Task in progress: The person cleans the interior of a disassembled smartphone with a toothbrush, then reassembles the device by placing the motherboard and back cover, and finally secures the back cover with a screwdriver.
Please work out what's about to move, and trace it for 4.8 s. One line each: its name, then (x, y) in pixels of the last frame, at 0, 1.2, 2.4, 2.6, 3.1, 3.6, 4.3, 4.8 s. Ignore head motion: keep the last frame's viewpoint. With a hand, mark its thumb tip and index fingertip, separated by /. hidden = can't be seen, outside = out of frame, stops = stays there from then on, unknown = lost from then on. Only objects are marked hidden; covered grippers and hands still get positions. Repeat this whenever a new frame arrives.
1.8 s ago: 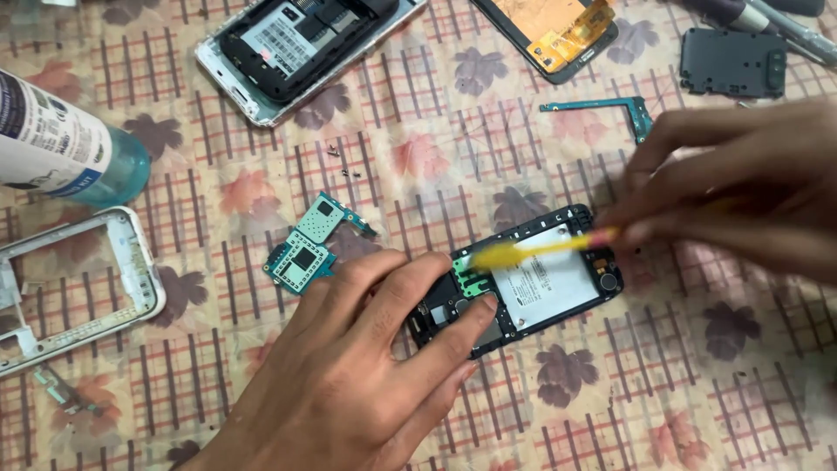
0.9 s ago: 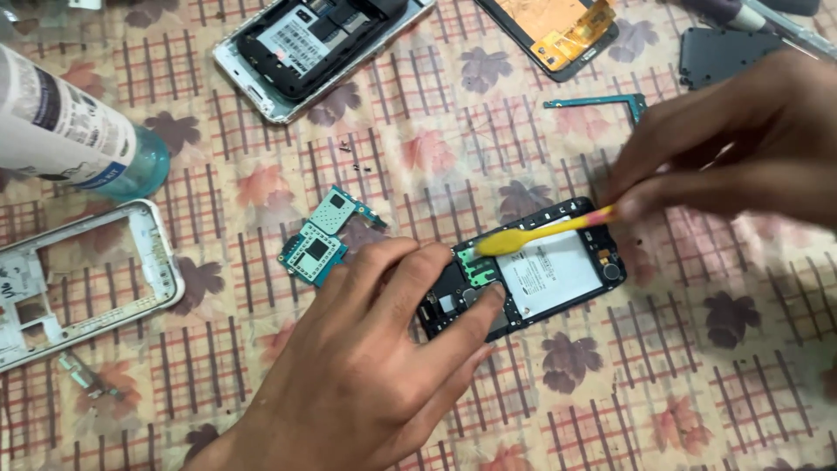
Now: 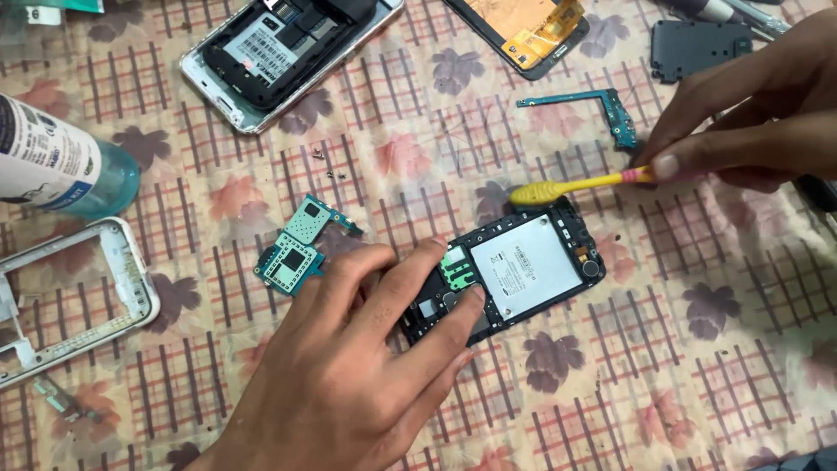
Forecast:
yellow toothbrush: (630, 177) (672, 234) (576, 217) (615, 201) (603, 301) (590, 302) (626, 278) (620, 263)
left hand: (460, 377)/(467, 305) (467, 375)/(473, 311) (470, 383)/(468, 321) (480, 386)/(441, 287) (486, 392)/(443, 255) (482, 387)/(441, 263) stops
right hand: (685, 159)/(684, 163) (734, 201)/(726, 192) (632, 198)/(622, 194) (614, 200)/(617, 200) (629, 260)/(620, 260) (626, 273)/(619, 269) (639, 261)/(628, 255) (672, 238)/(668, 227)

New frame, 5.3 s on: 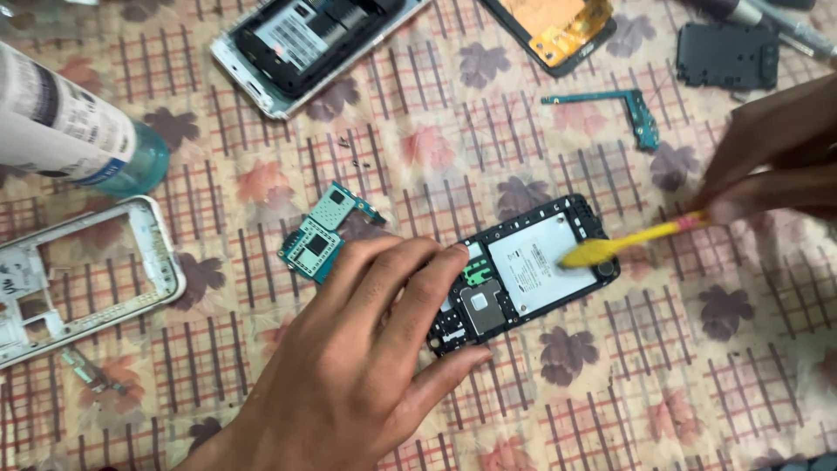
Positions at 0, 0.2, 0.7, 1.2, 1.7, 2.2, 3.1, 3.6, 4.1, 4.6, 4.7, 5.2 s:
yellow toothbrush: (685, 222) (619, 231) (650, 211) (646, 185) (603, 210) (591, 216) (546, 231) (520, 241) (503, 224) (608, 195) (556, 230) (580, 269)
black phone chassis with silver plate: (515, 275) (513, 275) (513, 275) (514, 275) (515, 288) (516, 286) (512, 281) (497, 260) (502, 271) (506, 260) (507, 262) (511, 266)
left hand: (486, 381)/(451, 258) (482, 379)/(452, 259) (486, 379)/(455, 256) (481, 381)/(450, 258) (477, 378)/(446, 263) (474, 378)/(446, 267) (478, 377)/(393, 216) (451, 344)/(445, 314) (447, 345)/(437, 322) (424, 341)/(450, 311) (440, 348)/(451, 318) (463, 353)/(438, 261)
right hand: (674, 237)/(660, 229) (653, 218)/(647, 214) (687, 186)/(691, 190) (661, 171)/(651, 161) (612, 176)/(600, 176) (628, 202)/(603, 204) (571, 234)/(560, 235) (533, 234)/(520, 223) (542, 227)/(521, 221) (600, 206)/(593, 202) (613, 221)/(604, 215) (602, 266)/(586, 263)

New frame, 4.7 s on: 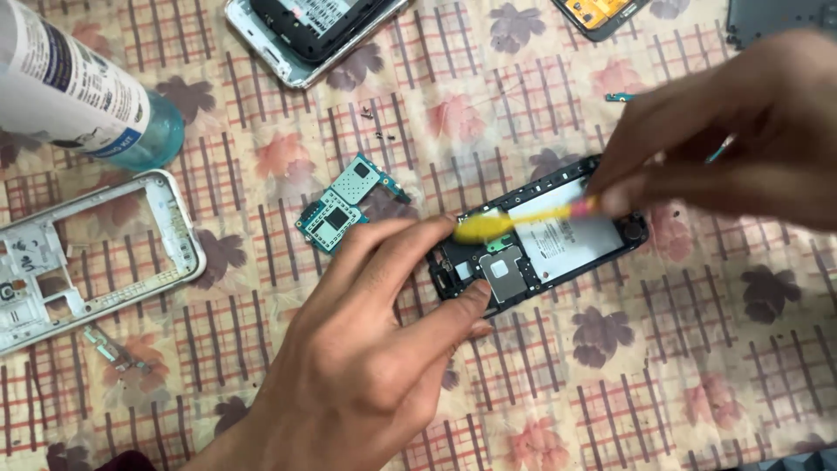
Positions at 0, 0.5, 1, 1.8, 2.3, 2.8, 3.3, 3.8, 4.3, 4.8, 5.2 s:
yellow toothbrush: (581, 208) (607, 247) (623, 279) (557, 264) (595, 267) (578, 274) (622, 224) (655, 219) (633, 223) (672, 248) (727, 221)
black phone chassis with silver plate: (536, 239) (541, 243) (544, 234) (532, 236) (541, 217) (517, 218) (517, 175) (512, 170) stops
left hand: (465, 327)/(477, 297) (489, 333)/(466, 238) (510, 392)/(461, 242) (496, 344)/(445, 169) (522, 341)/(476, 172) (538, 363)/(467, 193) (523, 307)/(470, 232) (547, 308)/(486, 174) (508, 291)/(489, 190) (503, 290)/(473, 243) (505, 298)/(478, 244)
right hand: (642, 198)/(633, 192) (632, 245)/(613, 242) (621, 266)/(610, 265) (594, 253)/(580, 248) (628, 263)/(606, 249) (631, 292)/(585, 278) (696, 243)/(661, 232) (658, 249)/(624, 239) (693, 231)/(667, 225) (675, 249)/(643, 243) (681, 244)/(649, 240)

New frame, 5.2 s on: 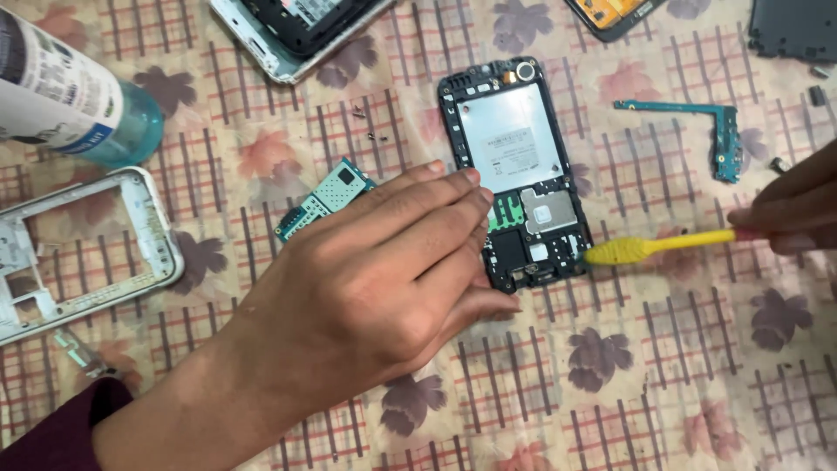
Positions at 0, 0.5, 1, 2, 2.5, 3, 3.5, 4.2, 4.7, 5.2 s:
yellow toothbrush: (739, 234) (618, 243) (668, 221) (582, 231) (686, 147) (720, 217) (640, 254) (724, 234) (614, 245) (608, 232)
left hand: (501, 311)/(475, 254) (497, 310)/(476, 245) (506, 314)/(497, 235) (517, 320)/(492, 287) (516, 315)/(484, 281) (522, 308)/(497, 277) (534, 271)/(548, 215) (516, 265)/(547, 217) (474, 320)/(438, 337) (501, 301)/(480, 285)
right hand: (689, 256)/(656, 250) (676, 252)/(643, 244) (668, 230)/(633, 222) (652, 224)/(600, 228) (682, 190)/(638, 191) (706, 229)/(670, 222) (688, 253)/(658, 237) (713, 253)/(673, 245) (662, 229)/(633, 227) (647, 218)/(625, 224)

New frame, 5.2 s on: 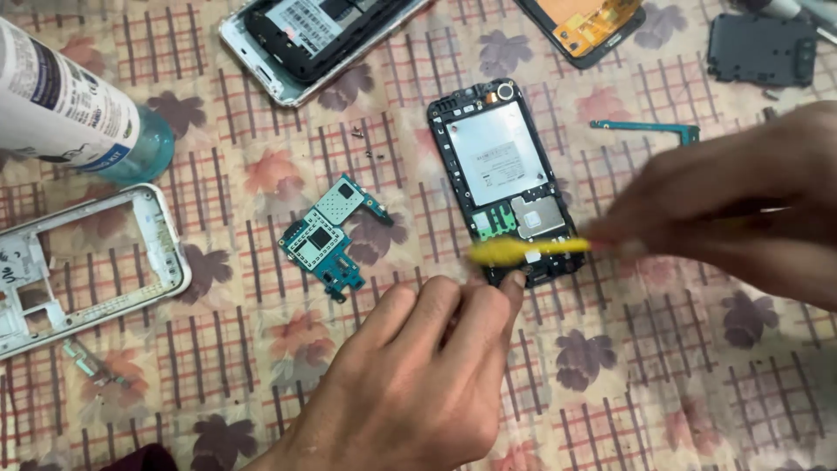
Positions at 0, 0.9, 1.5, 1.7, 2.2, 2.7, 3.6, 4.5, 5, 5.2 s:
yellow toothbrush: (592, 245) (564, 93) (672, 148) (677, 186) (631, 200) (685, 88) (710, 24) (542, 260) (529, 239) (528, 255)
black phone chassis with silver plate: (505, 183) (506, 185) (545, 195) (544, 196) (542, 197) (533, 197) (490, 215) (513, 236) (522, 239) (513, 242)
left hand: (493, 310)/(472, 296) (491, 318)/(496, 280) (500, 321)/(504, 287) (503, 330)/(497, 290) (505, 331)/(493, 295) (496, 334)/(494, 292) (517, 327)/(514, 253) (515, 347)/(450, 182) (516, 330)/(450, 162) (515, 330)/(425, 151)
right hand: (628, 231)/(607, 237) (595, 105)/(573, 86) (685, 156)/(657, 155) (689, 170)/(660, 162) (656, 164)/(636, 157) (678, 121)/(662, 112) (740, 50)/(734, 29) (606, 268)/(555, 251) (564, 254)/(523, 248) (555, 242)/(512, 234)

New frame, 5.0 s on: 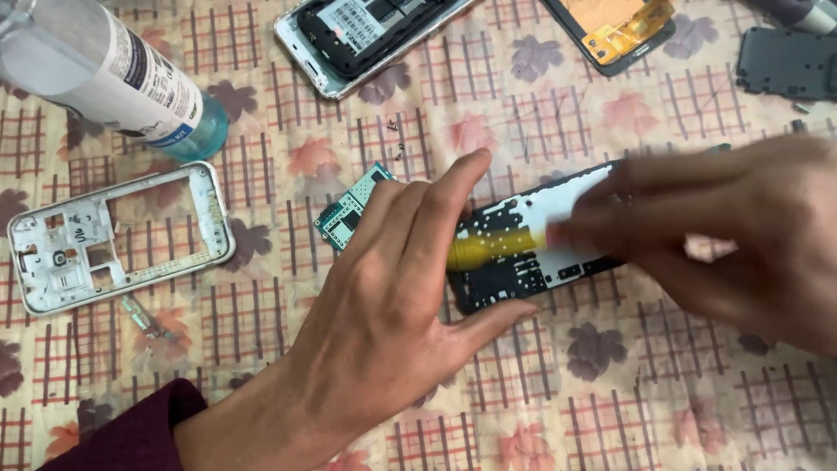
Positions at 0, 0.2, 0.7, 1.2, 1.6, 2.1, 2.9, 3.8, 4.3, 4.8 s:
yellow toothbrush: (549, 237) (547, 253) (583, 278) (632, 293) (689, 275) (621, 198) (678, 148) (655, 159) (661, 182) (710, 94)
black phone chassis with silver plate: (543, 235) (534, 236) (548, 237) (544, 228) (539, 226) (535, 226) (529, 226) (521, 235) (533, 227) (530, 234)
left hand: (531, 324)/(478, 157) (530, 323)/(458, 145) (531, 324)/(512, 206) (525, 322)/(474, 215) (529, 336)/(467, 210) (534, 320)/(458, 158) (521, 313)/(496, 216) (511, 318)/(484, 221) (522, 313)/(460, 180) (519, 334)/(506, 251)
right hand: (582, 253)/(543, 245) (574, 242)/(533, 231) (634, 281)/(597, 269) (683, 311)/(646, 285) (666, 333)/(655, 278) (659, 333)/(630, 303) (697, 181)/(666, 158) (723, 169)/(684, 168) (701, 215)/(670, 204) (746, 121)/(735, 84)

